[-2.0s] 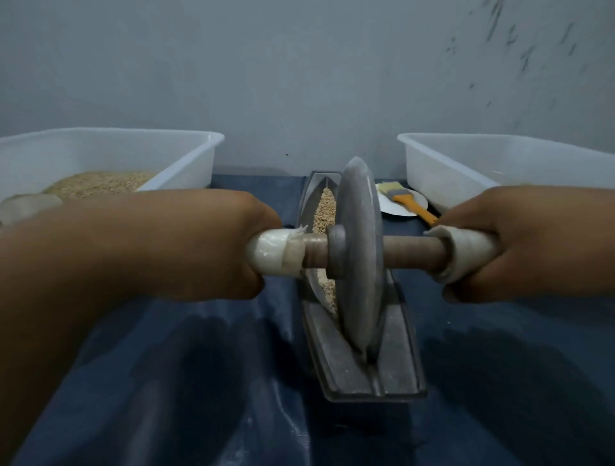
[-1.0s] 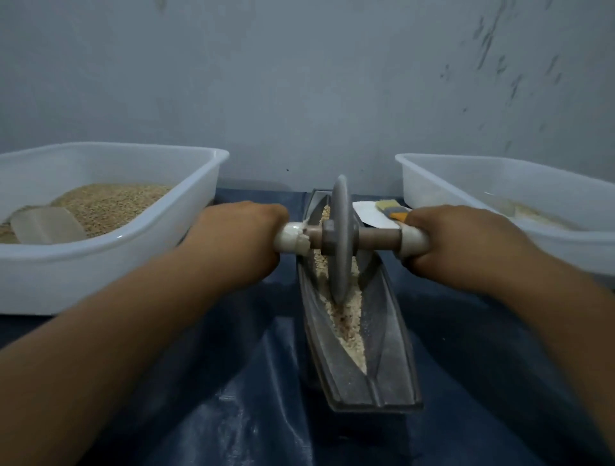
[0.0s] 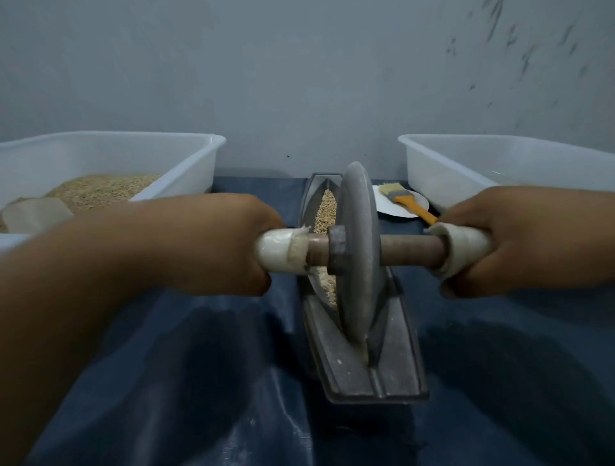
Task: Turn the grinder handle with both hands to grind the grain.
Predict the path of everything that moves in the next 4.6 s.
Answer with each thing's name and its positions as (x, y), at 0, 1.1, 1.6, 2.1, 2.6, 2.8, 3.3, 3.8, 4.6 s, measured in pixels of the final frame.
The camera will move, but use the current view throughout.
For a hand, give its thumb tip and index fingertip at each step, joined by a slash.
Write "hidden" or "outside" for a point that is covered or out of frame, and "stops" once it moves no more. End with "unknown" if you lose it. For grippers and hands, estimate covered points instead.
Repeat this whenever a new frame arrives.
metal grinding wheel with wooden axle handle: (357, 251) (357, 242) (342, 215) (349, 225) (362, 255) (345, 220) (366, 257) (340, 215) (351, 237)
left hand: (262, 270)/(275, 251) (268, 256)/(274, 243) (275, 221)/(274, 216) (270, 232)/(270, 223) (255, 281)/(275, 260) (266, 225)/(266, 219) (243, 293)/(266, 261) (251, 235)/(256, 227) (252, 263)/(259, 248)
right hand: (429, 288)/(420, 254) (433, 290)/(425, 263) (399, 225)/(400, 216) (406, 245)/(413, 230) (464, 309)/(427, 263) (407, 229)/(408, 216) (487, 317)/(432, 267) (410, 239)/(411, 223) (434, 277)/(420, 250)

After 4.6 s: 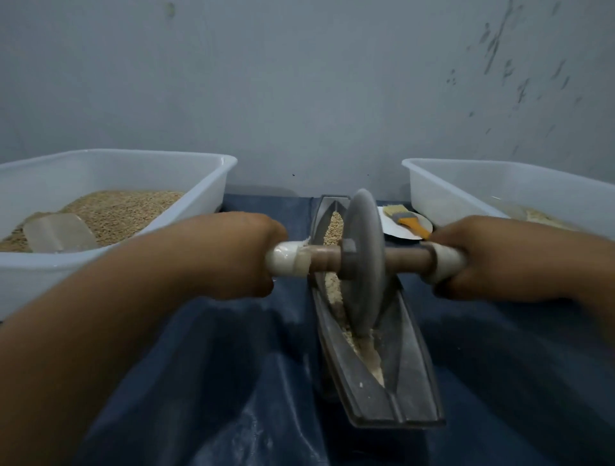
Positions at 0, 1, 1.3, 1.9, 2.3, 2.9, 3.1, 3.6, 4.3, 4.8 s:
metal grinding wheel with wooden axle handle: (362, 260) (370, 263) (349, 241) (339, 224) (363, 273) (346, 226) (373, 277) (349, 218) (344, 216) (365, 262)
left hand: (266, 284)/(274, 269) (273, 263)/(276, 254) (270, 259)/(273, 250) (269, 240)/(271, 232) (275, 327)/(269, 288) (275, 233)/(279, 228) (262, 297)/(267, 280) (286, 222)/(291, 214) (288, 229)/(292, 219) (291, 261)/(291, 251)
right hand: (443, 302)/(428, 274) (426, 291)/(424, 266) (411, 251)/(413, 239) (396, 225)/(406, 217) (455, 316)/(439, 286) (406, 240)/(411, 233) (470, 339)/(445, 302) (402, 233)/(399, 226) (399, 223)/(404, 224) (424, 290)/(434, 281)

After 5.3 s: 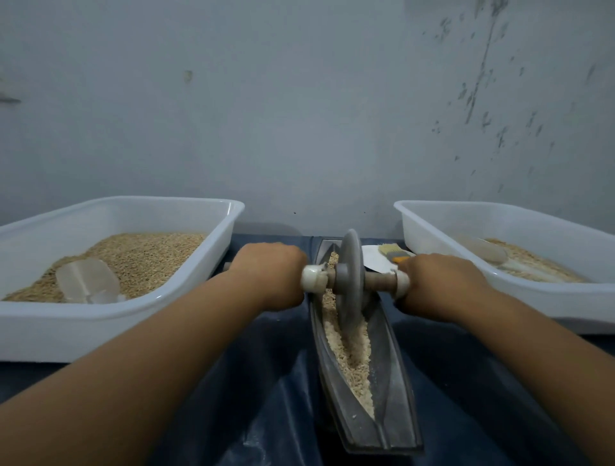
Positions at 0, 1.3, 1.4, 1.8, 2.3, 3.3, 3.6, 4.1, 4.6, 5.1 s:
metal grinding wheel with wooden axle handle: (351, 279) (342, 266) (339, 260) (364, 321) (347, 271) (364, 317) (346, 285) (358, 303) (371, 323) (360, 316)
left hand: (298, 289)/(297, 278) (293, 269)/(290, 267) (290, 265)/(288, 263) (280, 330)/(279, 320) (292, 280)/(294, 271) (279, 323)/(281, 314) (295, 291)/(292, 286) (292, 299)/(284, 294) (288, 328)/(296, 311) (285, 331)/(288, 315)
right hand: (397, 294)/(402, 288) (386, 267)/(396, 269) (383, 261)/(395, 265) (434, 348)/(430, 328) (397, 285)/(398, 283) (435, 366)/(429, 343) (396, 281)/(402, 282) (408, 314)/(417, 306) (449, 373)/(425, 330) (432, 354)/(423, 325)

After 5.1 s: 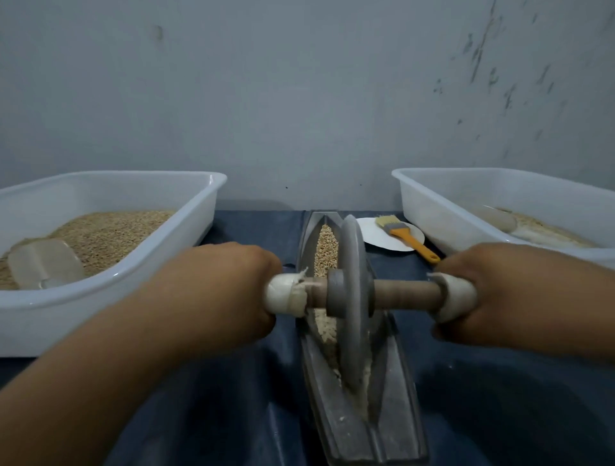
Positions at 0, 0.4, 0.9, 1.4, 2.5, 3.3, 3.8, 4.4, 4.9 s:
metal grinding wheel with wooden axle handle: (353, 294) (339, 266) (344, 275) (354, 297) (358, 298) (350, 292) (361, 305) (359, 305) (349, 286)
left hand: (267, 313)/(270, 296) (274, 275)/(267, 270) (270, 285)/(260, 279) (266, 317)/(269, 302) (263, 318)/(270, 303) (266, 311)/(260, 297) (258, 329)/(271, 305) (259, 333)/(276, 306) (264, 309)/(262, 295)
right hand: (437, 336)/(426, 302) (406, 270)/(415, 265) (413, 281)/(423, 272) (443, 332)/(431, 301) (460, 349)/(436, 308) (436, 326)/(430, 296) (468, 351)/(440, 308) (468, 347)/(440, 309) (432, 316)/(435, 296)

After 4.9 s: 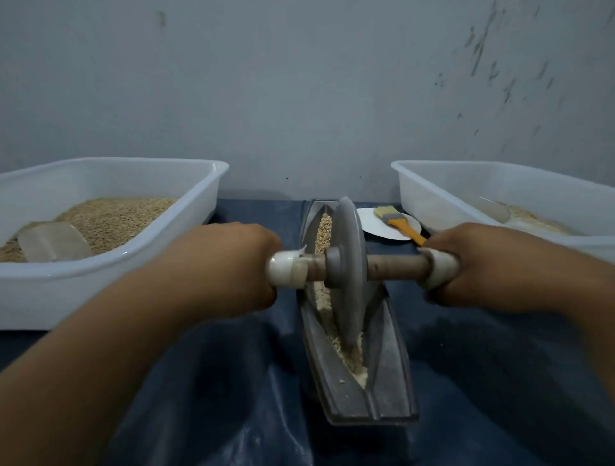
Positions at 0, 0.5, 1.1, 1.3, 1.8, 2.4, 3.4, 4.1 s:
metal grinding wheel with wooden axle handle: (348, 268) (340, 249) (342, 247) (347, 272) (339, 254) (336, 251) (345, 271) (343, 266)
left hand: (266, 288)/(264, 276) (273, 258)/(270, 252) (273, 252)/(271, 250) (267, 297)/(270, 280) (273, 266)/(270, 261) (274, 257)/(269, 253) (265, 297)/(263, 280) (264, 279)/(259, 269)
right hand: (425, 296)/(428, 279) (404, 259)/(413, 257) (403, 261)/(412, 256) (437, 308)/(426, 282) (410, 266)/(421, 260) (404, 252)/(417, 254) (419, 290)/(423, 269) (410, 275)/(418, 262)

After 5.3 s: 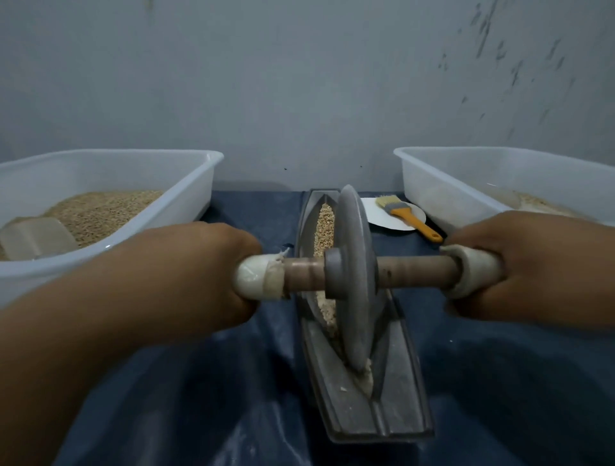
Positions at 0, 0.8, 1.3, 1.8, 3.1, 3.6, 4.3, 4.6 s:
metal grinding wheel with wooden axle handle: (354, 274) (338, 248) (350, 270) (350, 273) (357, 277) (335, 246) (330, 223) (351, 275)
left hand: (255, 294)/(258, 274) (258, 261)/(251, 256) (256, 295)/(255, 275) (253, 312)/(256, 280) (245, 318)/(250, 280) (255, 274)/(246, 263) (264, 232)/(262, 230) (257, 299)/(250, 283)
right hand: (443, 306)/(432, 272) (407, 254)/(418, 245) (439, 313)/(432, 274) (455, 316)/(433, 275) (465, 334)/(434, 275) (413, 259)/(425, 249) (387, 218)/(398, 219) (437, 302)/(435, 287)

